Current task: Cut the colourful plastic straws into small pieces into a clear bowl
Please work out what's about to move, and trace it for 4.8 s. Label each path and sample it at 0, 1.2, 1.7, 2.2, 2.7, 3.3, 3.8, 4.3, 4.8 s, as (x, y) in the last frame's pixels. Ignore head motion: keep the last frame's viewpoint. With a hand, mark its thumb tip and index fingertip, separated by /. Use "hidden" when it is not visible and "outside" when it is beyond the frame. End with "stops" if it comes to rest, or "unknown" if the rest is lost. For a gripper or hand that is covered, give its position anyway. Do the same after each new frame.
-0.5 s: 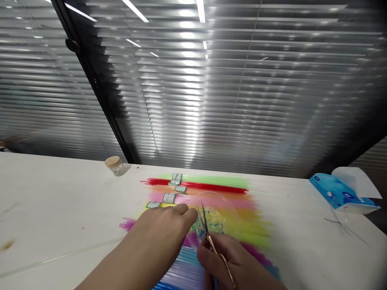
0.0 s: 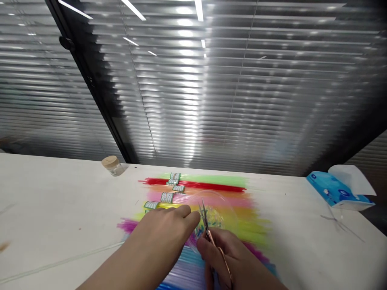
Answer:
pale green translucent straws: (91, 252) (90, 245) (90, 246) (90, 239) (90, 242) (91, 243) (91, 243) (90, 241) (89, 256)
left hand: (181, 230)/(192, 236) (168, 228)/(184, 234) (177, 225)/(192, 230) (173, 224)/(191, 229) (174, 227)/(189, 233) (179, 229)/(197, 234) (181, 229)/(199, 231) (185, 229)/(199, 232) (177, 228)/(194, 231)
right hand: (191, 230)/(202, 262) (190, 234)/(208, 268) (194, 226)/(210, 265) (194, 230)/(208, 265) (193, 231)/(209, 268) (189, 240)/(210, 268) (191, 236)/(211, 266) (192, 235)/(211, 267) (190, 230)/(208, 264)

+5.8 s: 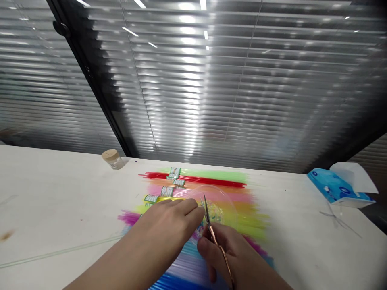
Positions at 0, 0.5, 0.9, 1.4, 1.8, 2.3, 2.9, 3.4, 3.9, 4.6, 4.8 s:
pale green translucent straws: (91, 244) (92, 246) (92, 242) (91, 241) (90, 246) (93, 253) (94, 245) (94, 242) (97, 237) (100, 237) (100, 235)
left hand: (185, 224)/(199, 229) (174, 223)/(187, 233) (170, 223)/(184, 231) (173, 222)/(186, 232) (176, 223)/(190, 235) (171, 222)/(185, 232) (170, 221)/(185, 230) (178, 222)/(189, 233) (184, 222)/(193, 235) (182, 220)/(192, 232) (180, 220)/(190, 231)
right hand: (189, 235)/(210, 260) (188, 234)/(209, 257) (187, 235)/(210, 258) (185, 245)/(210, 261) (186, 240)/(210, 258) (190, 234)/(207, 255) (193, 230)/(210, 259) (187, 236)/(208, 257) (186, 238)/(208, 258) (187, 238)/(209, 259) (191, 230)/(209, 259)

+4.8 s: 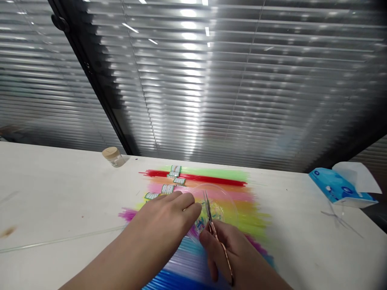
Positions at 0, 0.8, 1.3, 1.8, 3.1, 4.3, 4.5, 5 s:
pale green translucent straws: (100, 232) (96, 245) (97, 235) (96, 237) (93, 244) (97, 243) stops
left hand: (179, 217)/(190, 229) (180, 224)/(189, 236) (178, 218)/(186, 228) (177, 218)/(184, 229) (168, 221)/(180, 231) (181, 222)/(191, 234) stops
right hand: (191, 227)/(209, 257) (185, 242)/(208, 261) (189, 234)/(210, 257) (192, 231)/(211, 258) (191, 232)/(212, 258) (191, 240)/(211, 257) (191, 240)/(210, 258) (191, 236)/(209, 256)

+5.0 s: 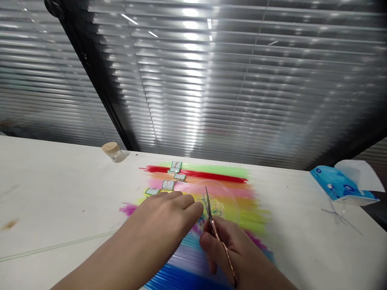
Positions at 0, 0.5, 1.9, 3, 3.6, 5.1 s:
pale green translucent straws: (97, 236) (99, 239) (94, 245) (100, 238) stops
left hand: (184, 218)/(194, 230) (175, 215)/(186, 226) (177, 217)/(191, 224) (180, 219)/(197, 226) (183, 219)/(195, 233) (178, 218)/(193, 229)
right hand: (192, 232)/(210, 252) (192, 231)/(212, 252) (190, 232)/(211, 252) (188, 235)/(209, 252) stops

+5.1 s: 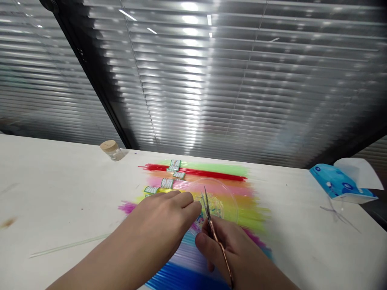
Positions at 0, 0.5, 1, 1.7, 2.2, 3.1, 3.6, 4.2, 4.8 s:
pale green translucent straws: (98, 238) (100, 236) (99, 238) (87, 250) (90, 247) (100, 232) (101, 233) (98, 236) (93, 246)
left hand: (177, 217)/(192, 228) (180, 219)/(195, 230) (177, 217)/(193, 226) (181, 220)/(194, 224) (188, 218)/(192, 228) (176, 218)/(188, 227) (171, 216)/(183, 228) (171, 215)/(182, 226) (182, 217)/(190, 231)
right hand: (187, 236)/(206, 251) (185, 237)/(207, 252) (187, 233)/(209, 253) (183, 246)/(208, 256) (184, 243)/(206, 256) (192, 227)/(211, 250) (190, 229)/(210, 252) (191, 228)/(209, 252) (187, 233)/(206, 255)

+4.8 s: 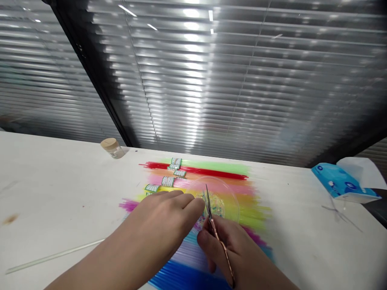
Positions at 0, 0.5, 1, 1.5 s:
pale green translucent straws: (94, 243) (91, 243) (100, 231) (99, 238)
left hand: (183, 215)/(191, 229) (182, 211)/(190, 220) (169, 213)/(182, 225) (179, 215)/(188, 229)

